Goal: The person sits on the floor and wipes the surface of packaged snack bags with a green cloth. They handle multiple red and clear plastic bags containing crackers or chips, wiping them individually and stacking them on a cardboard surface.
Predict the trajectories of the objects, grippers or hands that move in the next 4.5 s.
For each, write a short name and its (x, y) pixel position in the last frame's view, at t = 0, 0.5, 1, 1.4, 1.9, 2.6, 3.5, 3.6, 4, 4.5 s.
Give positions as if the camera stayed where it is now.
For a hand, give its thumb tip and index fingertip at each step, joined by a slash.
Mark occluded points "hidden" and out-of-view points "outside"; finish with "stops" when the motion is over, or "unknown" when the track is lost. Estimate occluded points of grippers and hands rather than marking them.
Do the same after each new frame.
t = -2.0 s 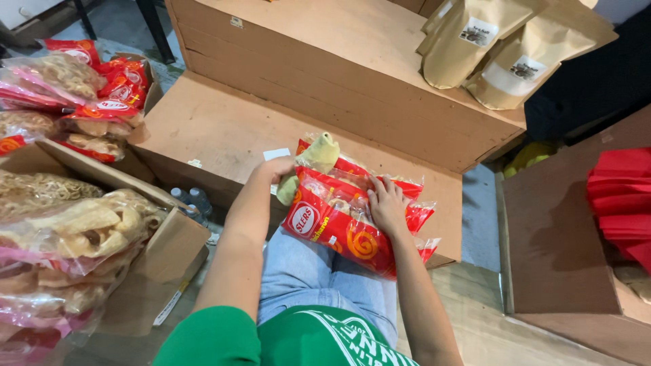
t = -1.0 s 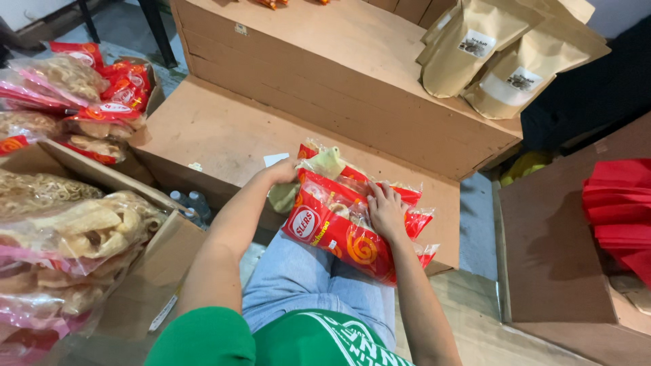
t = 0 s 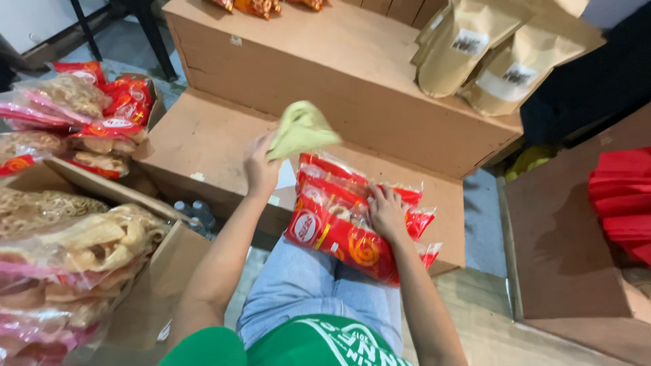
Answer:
light green cloth: (302, 130) (353, 200) (311, 197) (307, 194) (313, 198) (395, 189) (409, 227) (412, 230) (449, 256) (385, 188)
bunch of three red Slers chicharon bags: (355, 221) (355, 222) (358, 222) (359, 221) (360, 220) (361, 222) (371, 226) stops
left hand: (286, 152)/(281, 129) (330, 197)/(343, 196) (302, 223)/(317, 213) (303, 220)/(311, 205) (300, 219)/(308, 205) (408, 194)/(395, 184) (406, 260)/(383, 206) (406, 260)/(384, 205) (405, 260)/(395, 214) (408, 260)/(395, 217)
right hand: (367, 202)/(368, 186) (370, 205)/(368, 189) (367, 205)/(368, 189) (369, 205)/(369, 190) (368, 205)/(368, 190) (406, 184)/(390, 184) (428, 245)/(410, 229) (422, 253)/(408, 236) (448, 270)/(440, 258) (403, 195)/(394, 176)

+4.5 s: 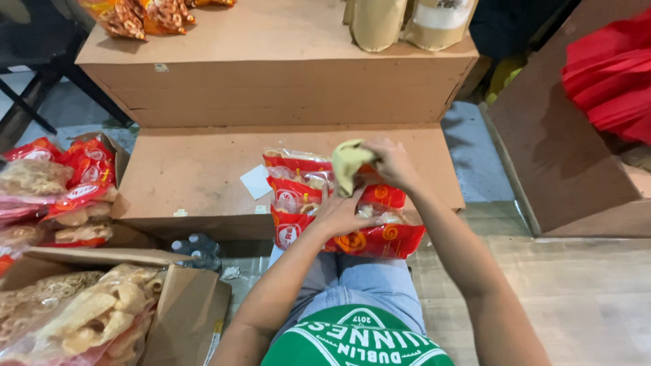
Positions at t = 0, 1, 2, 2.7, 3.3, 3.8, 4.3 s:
light green cloth: (350, 163) (379, 172) (409, 118) (385, 157) (330, 156) (240, 142) (268, 181)
bunch of three red Slers chicharon bags: (344, 206) (344, 207) (342, 212) (336, 212) (331, 212) (333, 208) (338, 218)
left hand: (388, 227)/(367, 188) (384, 234)/(369, 196) (369, 185)/(348, 164) (372, 188)/(348, 171) (363, 189)/(348, 176) (351, 189)/(344, 187) (359, 183)/(354, 177)
right hand: (369, 164)/(354, 147) (390, 183)/(382, 180) (414, 141)/(419, 134) (319, 162)/(324, 168) (319, 165)/(324, 162) (238, 143)/(234, 132) (282, 186)/(272, 194)

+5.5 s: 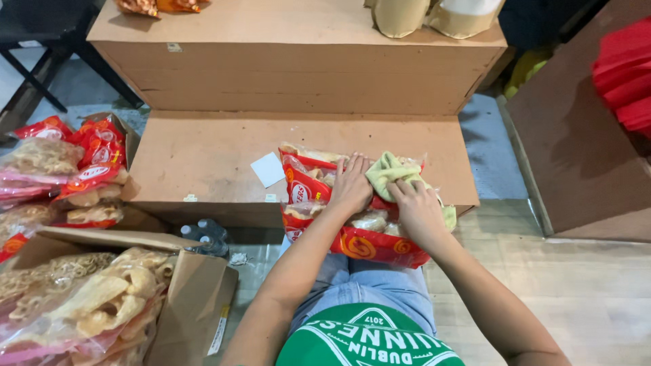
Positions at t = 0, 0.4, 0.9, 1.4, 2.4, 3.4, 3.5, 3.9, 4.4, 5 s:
light green cloth: (395, 176) (395, 175) (385, 194) (402, 234) (411, 122) (416, 165) (420, 165) (456, 161) (467, 189) (367, 158)
bunch of three red Slers chicharon bags: (356, 207) (357, 208) (355, 205) (358, 203) (354, 205) (359, 211) (359, 208) (366, 209) (358, 193) (358, 197)
left hand: (374, 187)/(372, 159) (371, 182)/(370, 160) (375, 179)/(369, 160) (376, 180)/(370, 160) (373, 183)/(368, 165) (304, 168)/(301, 163) (305, 160)/(301, 159) (279, 154)/(282, 151) (277, 211)/(251, 178) (271, 204)/(281, 202)
right hand: (404, 215)/(391, 196) (395, 200)/(387, 191) (400, 230)/(381, 221) (421, 271)/(398, 262) (415, 146)/(398, 124) (395, 165)/(409, 168) (393, 166)/(405, 172) (433, 167)/(443, 164) (465, 203)/(472, 181) (366, 191)/(356, 161)

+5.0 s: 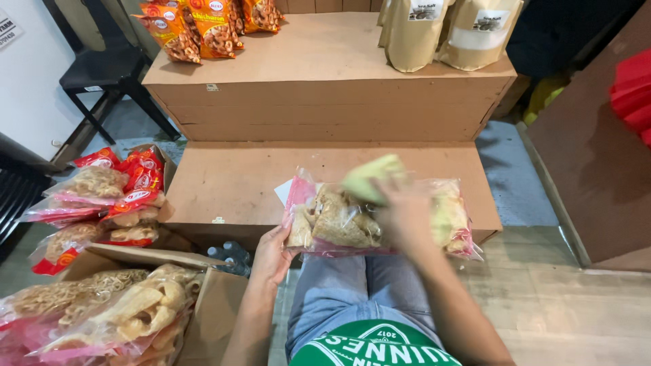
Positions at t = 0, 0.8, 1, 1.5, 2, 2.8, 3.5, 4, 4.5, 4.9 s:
light green cloth: (381, 181) (445, 183) (415, 181) (416, 178) (475, 201) (465, 217) (304, 211) (430, 203) (324, 205) (421, 192)
bunch of three red Slers chicharon bags: (374, 219) (378, 218) (378, 217) (375, 219) (382, 228) (373, 223) (373, 217) (367, 223) (369, 222) (362, 226)
left hand: (292, 225)/(301, 223) (292, 229)/(299, 223) (298, 222)/(304, 218) (293, 219)/(300, 217) (301, 210)/(305, 208) (296, 215)/(306, 204) (294, 221)/(304, 218) (296, 216)/(308, 220) (291, 222)/(301, 227) (287, 210)/(310, 218)
right hand: (382, 213)/(372, 184) (450, 218)/(435, 196) (409, 212)/(390, 183) (405, 208)/(400, 192) (458, 212)/(472, 186) (461, 229)/(468, 204) (310, 233)/(288, 216) (450, 229)/(428, 220) (325, 237)/(316, 218) (433, 200)/(415, 186)

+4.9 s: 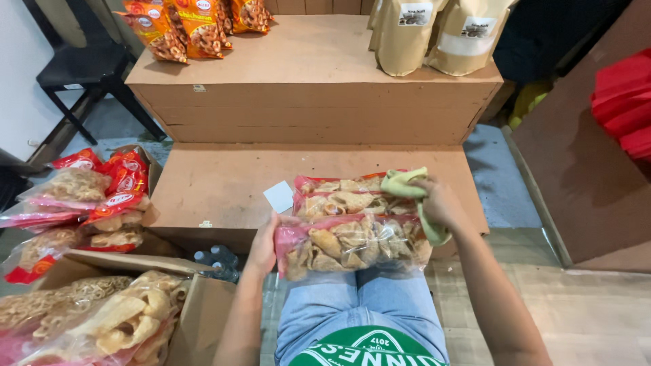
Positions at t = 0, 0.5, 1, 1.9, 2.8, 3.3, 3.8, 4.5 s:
light green cloth: (412, 193) (414, 195) (420, 196) (442, 221) (313, 231) (313, 234) (315, 257) (337, 177)
bunch of three red Slers chicharon bags: (354, 228) (355, 226) (357, 224) (365, 213) (366, 210) (366, 212) (367, 212) (356, 225)
left hand: (278, 211)/(301, 220) (311, 196)/(310, 191) (299, 191)/(298, 193) (280, 218)/(290, 233) (299, 256)/(297, 247) (310, 278)/(310, 258) (309, 271)/(304, 246) (279, 217)/(287, 215)
right hand: (424, 202)/(407, 188) (415, 208)/(405, 192) (423, 204)/(412, 184) (468, 253)/(450, 221) (290, 246)/(289, 232) (286, 270)/(279, 233) (336, 273)/(327, 268) (348, 193)/(337, 180)

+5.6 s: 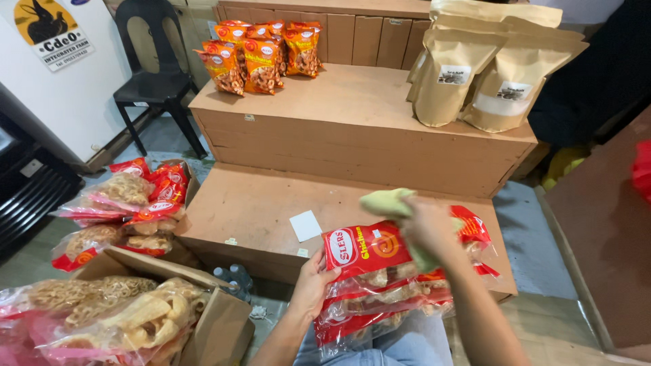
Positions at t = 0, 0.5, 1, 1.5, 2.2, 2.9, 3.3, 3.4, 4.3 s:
light green cloth: (399, 211) (472, 218) (517, 227) (486, 267) (376, 235) (418, 231) (344, 243) (332, 237) (248, 179)
bunch of three red Slers chicharon bags: (399, 272) (407, 279) (413, 256) (382, 269) (372, 278) (369, 214) (322, 189) (309, 187) (223, 139)
left hand: (343, 269)/(339, 253) (345, 285)/(337, 258) (336, 261)/(334, 230) (311, 244)/(313, 234) (353, 299)/(356, 298) (394, 260)/(350, 217) (317, 214)/(288, 186) (302, 211)/(279, 187) (187, 128)/(201, 133)
right hand: (410, 227)/(403, 202) (478, 222)/(474, 212) (520, 238)/(521, 229) (497, 272)/(498, 252) (378, 245)/(375, 236) (393, 218)/(396, 200) (327, 211)/(330, 195) (314, 205)/(317, 192) (236, 150)/(239, 152)

